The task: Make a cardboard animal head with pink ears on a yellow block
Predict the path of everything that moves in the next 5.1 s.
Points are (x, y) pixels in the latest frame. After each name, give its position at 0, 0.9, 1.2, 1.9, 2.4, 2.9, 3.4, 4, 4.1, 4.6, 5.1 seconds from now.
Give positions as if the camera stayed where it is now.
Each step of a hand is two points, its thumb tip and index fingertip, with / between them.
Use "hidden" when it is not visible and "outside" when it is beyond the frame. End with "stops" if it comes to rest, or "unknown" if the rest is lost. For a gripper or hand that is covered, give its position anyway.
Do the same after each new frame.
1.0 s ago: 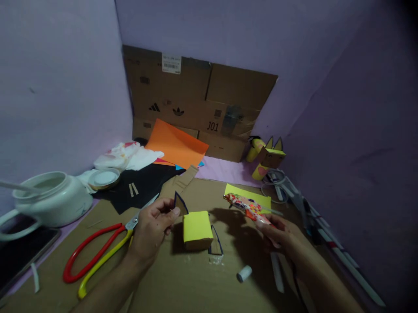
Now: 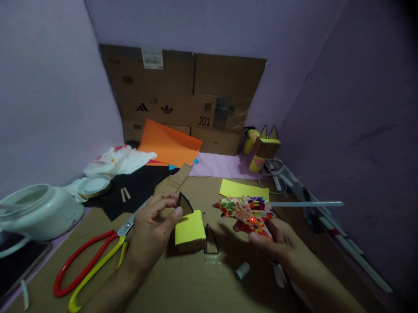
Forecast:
colorful patterned hot glue gun: (249, 212) (242, 232) (241, 243) (243, 250) (244, 246) (246, 244) (248, 209) (246, 208) (246, 207) (237, 208) (237, 208)
yellow-topped cardboard block: (190, 231) (190, 231) (190, 231) (190, 231) (190, 231) (190, 231) (190, 231) (190, 231) (190, 231) (190, 231) (191, 244)
black-edged triangular cardboard ear: (185, 204) (186, 203) (191, 212) (197, 217) (193, 216) (189, 213) (191, 211) (192, 211) (193, 211) (206, 241) (215, 216)
left hand: (181, 207)/(182, 208) (182, 205)/(186, 207) (186, 215)/(189, 215) (190, 223)/(194, 219) (188, 222)/(191, 219) (184, 217)/(188, 218) (187, 214)/(187, 218) (189, 216)/(188, 217) (189, 216)/(188, 217) (199, 243)/(205, 252) (178, 272)/(182, 212)
right hand: (244, 231)/(237, 225) (245, 246)/(237, 239) (244, 258)/(232, 226) (253, 265)/(234, 231) (255, 261)/(234, 238) (252, 261)/(233, 245) (240, 222)/(233, 222) (238, 215)/(240, 220) (240, 214)/(242, 219) (221, 241)/(217, 219) (216, 213)/(216, 210)

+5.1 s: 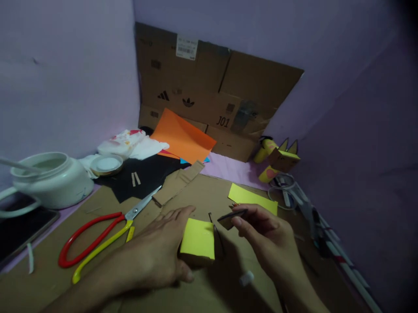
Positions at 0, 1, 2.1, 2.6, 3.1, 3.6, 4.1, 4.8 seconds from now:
yellow-topped cardboard block: (198, 241) (207, 245) (207, 244) (208, 248) (208, 247) (208, 248) (200, 243) (204, 249)
black-edged triangular cardboard ear: (229, 219) (223, 231) (224, 231) (221, 234) (223, 234) (224, 234) (213, 230) (215, 228)
left hand: (183, 266)/(192, 207) (206, 262)/(209, 233) (210, 264)/(208, 227) (207, 267)/(211, 234) (209, 268)/(210, 229) (209, 269)/(210, 230) (202, 261)/(203, 210) (213, 231)/(212, 234)
right hand: (232, 216)/(231, 213) (227, 230)/(223, 231) (227, 230)/(223, 228) (225, 233)/(219, 234) (226, 232)/(221, 233) (228, 234)/(223, 234) (221, 232)/(214, 223) (196, 278)/(205, 220)

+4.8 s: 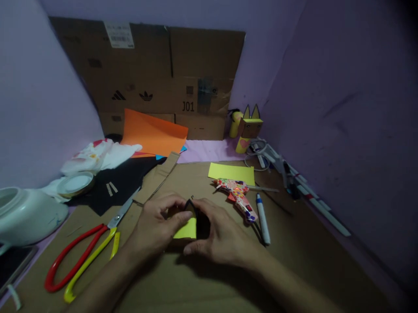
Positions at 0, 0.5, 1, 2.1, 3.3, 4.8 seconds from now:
yellow-topped cardboard block: (186, 230) (187, 232) (189, 232) (184, 230) (174, 213) (168, 215)
black-edged triangular cardboard ear: (190, 208) (188, 207) (189, 208) (189, 213) (178, 196) (175, 196)
black-edged triangular cardboard ear: hidden hidden hidden hidden (202, 221) (177, 255)
left hand: (188, 211)/(189, 214) (187, 211)/(185, 224) (188, 212)/(185, 226) (182, 249)/(188, 223) (176, 224)/(174, 197) (168, 257)/(167, 268)
right hand: (182, 256)/(184, 204) (187, 250)/(181, 213) (187, 252)/(181, 212) (194, 213)/(192, 217) (226, 207)/(225, 210) (207, 227)/(211, 224)

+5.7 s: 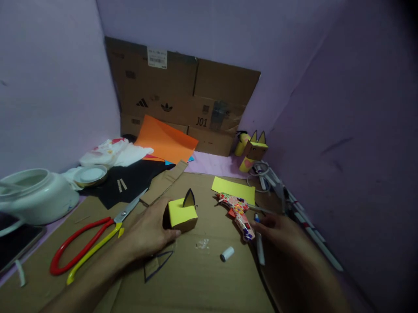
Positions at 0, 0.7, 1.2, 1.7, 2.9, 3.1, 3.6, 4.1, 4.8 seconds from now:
colorful patterned hot glue gun: (236, 208) (236, 206) (243, 187) (232, 217) (212, 223) (211, 225) (210, 228) (211, 228) (215, 224)
yellow-topped cardboard block: (183, 214) (184, 210) (179, 204) (176, 201) (177, 203) stops
black-edged triangular cardboard ear: (189, 198) (192, 193) (188, 190) (190, 188) (196, 192) stops
left hand: (176, 229)/(177, 206) (179, 221)/(175, 201) (175, 217)/(171, 197) (166, 216)/(167, 193) (163, 220)/(170, 198) stops
right hand: (251, 221)/(258, 231) (239, 218)/(246, 229) (241, 206)/(242, 206) (228, 243)/(223, 238) (215, 247)/(202, 233) (213, 249)/(201, 236) (213, 253)/(200, 240) (212, 254)/(203, 250) (214, 249)/(206, 245)

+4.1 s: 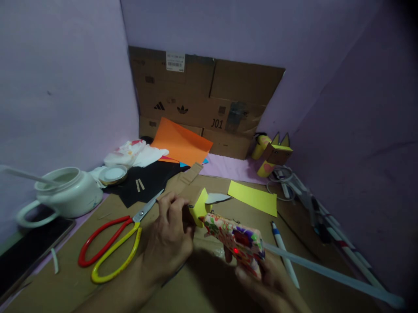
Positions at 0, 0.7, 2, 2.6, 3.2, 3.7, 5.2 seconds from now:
colorful patterned hot glue gun: (234, 239) (237, 234) (249, 204) (248, 209) stops
yellow-topped cardboard block: (198, 209) (199, 209) (206, 218) stops
white and blue marker pen: (284, 254) (284, 254) (284, 254) (284, 254) (284, 254) (293, 258) (258, 262)
small white marker cap: (247, 267) (247, 267) (247, 267) (247, 267) (223, 272) (216, 258) (216, 259)
left hand: (182, 222)/(188, 202) (182, 223)/(189, 202) (197, 228)/(195, 207) (189, 225)/(185, 200) (227, 276)/(229, 281) (222, 260)/(215, 265) (216, 259)/(221, 268)
right hand: (233, 267)/(223, 261) (236, 261)/(226, 256) (249, 218)/(246, 215) (260, 247)/(253, 238) (242, 297)/(231, 283) (284, 241)/(282, 244) (267, 268)/(255, 270)

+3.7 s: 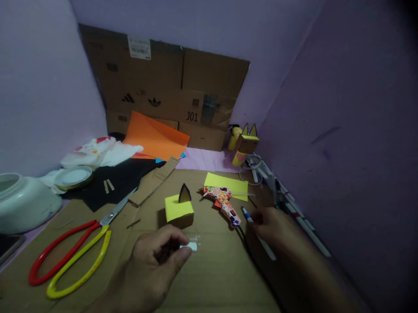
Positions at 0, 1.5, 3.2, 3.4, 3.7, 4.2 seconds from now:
black-edged triangular cardboard ear: (145, 267) (145, 267) (145, 267) (145, 267) (154, 264) (150, 203)
white and blue marker pen: (259, 234) (224, 244) (249, 218) (259, 223) (244, 222) (263, 236)
small white marker cap: (189, 247) (189, 248) (235, 212) (247, 218) (238, 219) (240, 220)
left hand: (190, 248)/(185, 254) (186, 248)/(191, 255) (157, 222)/(161, 230) (135, 252)/(136, 253) (139, 270)/(145, 267) (156, 205)/(153, 209)
right hand: (251, 221)/(250, 224) (229, 247)/(220, 251) (248, 223)/(241, 221) (259, 223)/(256, 222) (238, 219)/(235, 206) (178, 228)/(179, 194)

